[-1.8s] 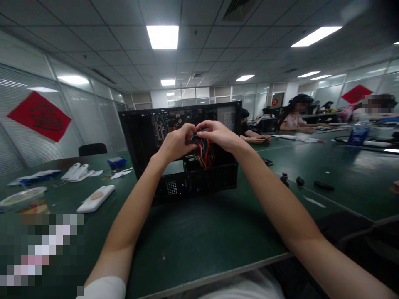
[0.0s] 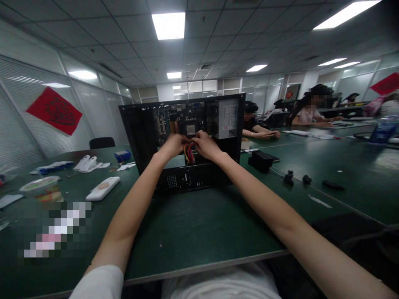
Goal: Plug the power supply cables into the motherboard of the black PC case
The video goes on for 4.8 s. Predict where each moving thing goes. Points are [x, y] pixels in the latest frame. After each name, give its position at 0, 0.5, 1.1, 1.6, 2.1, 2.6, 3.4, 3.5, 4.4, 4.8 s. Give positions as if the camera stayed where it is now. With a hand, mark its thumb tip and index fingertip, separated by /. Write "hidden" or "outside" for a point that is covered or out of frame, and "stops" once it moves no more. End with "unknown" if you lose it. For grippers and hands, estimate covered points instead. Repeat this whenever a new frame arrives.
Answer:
left hand: [189, 145]/[190, 144] [188, 152]/[191, 154] [187, 152]/[187, 153] stops
right hand: [195, 143]/[191, 141] [199, 151]/[197, 150] [199, 154]/[197, 153] [199, 155]/[198, 155] [199, 156]/[198, 155] [198, 157]/[198, 155] [199, 157]/[198, 155] [199, 155]/[198, 153] [195, 151]/[193, 149] [195, 150]/[193, 148]

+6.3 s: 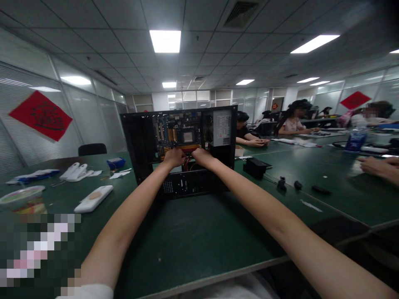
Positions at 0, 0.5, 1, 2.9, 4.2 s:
multicolored power supply cable bundle: [188, 162] [188, 162] [190, 165] [195, 164] [195, 164]
smartphone: [37, 252] [37, 252] [37, 252] [51, 237] [59, 239]
left hand: [185, 158]/[186, 159] [185, 158]/[186, 159] [187, 162]/[189, 160] [48, 243]/[24, 252] [60, 242]/[46, 227]
right hand: [198, 157]/[194, 157] [198, 158]/[194, 157] [193, 159]/[193, 161] [209, 173]/[215, 172] [211, 174]/[218, 171]

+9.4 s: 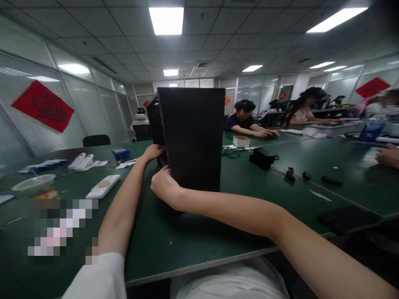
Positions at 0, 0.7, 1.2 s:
black PC case: [185, 145] [199, 134] [195, 140]
left hand: [167, 150]/[166, 153] [182, 156]/[180, 155] [181, 165]/[179, 165]
right hand: [158, 182]/[160, 181] [212, 157]/[219, 155] [216, 161]/[223, 159]

